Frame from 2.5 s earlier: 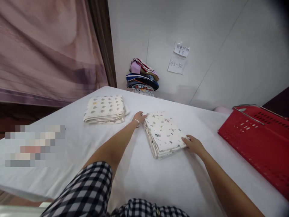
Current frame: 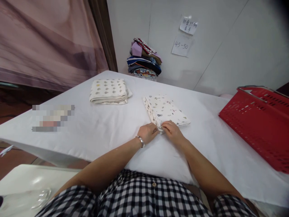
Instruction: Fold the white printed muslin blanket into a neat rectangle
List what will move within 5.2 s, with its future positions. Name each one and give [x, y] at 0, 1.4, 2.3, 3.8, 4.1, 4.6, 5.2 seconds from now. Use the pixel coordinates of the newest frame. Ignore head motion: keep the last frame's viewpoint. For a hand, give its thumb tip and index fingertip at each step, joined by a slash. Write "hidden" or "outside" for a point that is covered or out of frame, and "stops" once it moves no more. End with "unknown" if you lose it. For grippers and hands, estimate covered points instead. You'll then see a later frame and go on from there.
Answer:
left hand: [158, 131]/[156, 132] [158, 129]/[159, 133] [157, 127]/[157, 130] [155, 132]/[155, 134] [149, 123]/[151, 124] [142, 100]/[142, 94] [143, 99]/[146, 96]

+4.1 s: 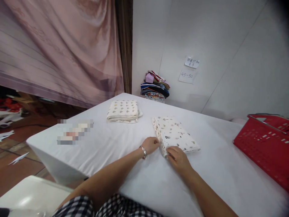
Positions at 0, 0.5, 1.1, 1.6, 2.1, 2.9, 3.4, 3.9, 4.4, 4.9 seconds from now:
left hand: [158, 144]/[159, 146] [152, 119]/[152, 114] [153, 119]/[156, 116] [153, 117]/[156, 116] [153, 118]/[154, 116] [153, 117]/[153, 119] unknown

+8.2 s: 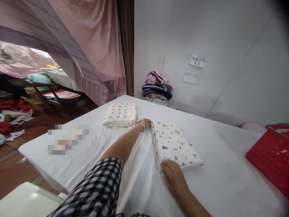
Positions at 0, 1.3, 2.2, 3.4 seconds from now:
left hand: [150, 125]/[152, 123] [168, 143]/[167, 134] [173, 148]/[171, 138] [171, 153]/[169, 143]
right hand: [167, 171]/[160, 167] [166, 174]/[160, 168] [185, 144]/[187, 138] [164, 125]/[167, 120]

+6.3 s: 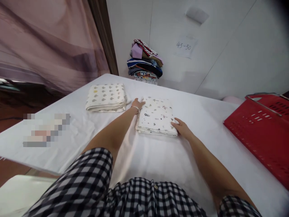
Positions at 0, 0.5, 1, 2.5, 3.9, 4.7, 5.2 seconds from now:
right hand: [172, 122]/[174, 118] [178, 130]/[175, 131] [175, 132]/[173, 133] [173, 134]/[172, 127] [173, 133]/[174, 127] [172, 136]/[173, 126] [163, 142]/[161, 131]

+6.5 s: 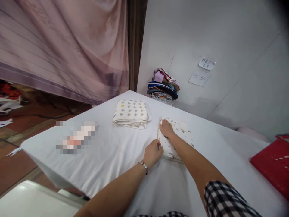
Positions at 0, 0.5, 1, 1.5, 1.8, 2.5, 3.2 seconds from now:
right hand: [160, 124]/[162, 121] [157, 123]/[160, 118] [161, 132]/[161, 127] [168, 139]/[167, 132] [170, 149]/[167, 142] [164, 150]/[162, 151] [163, 150]/[162, 149]

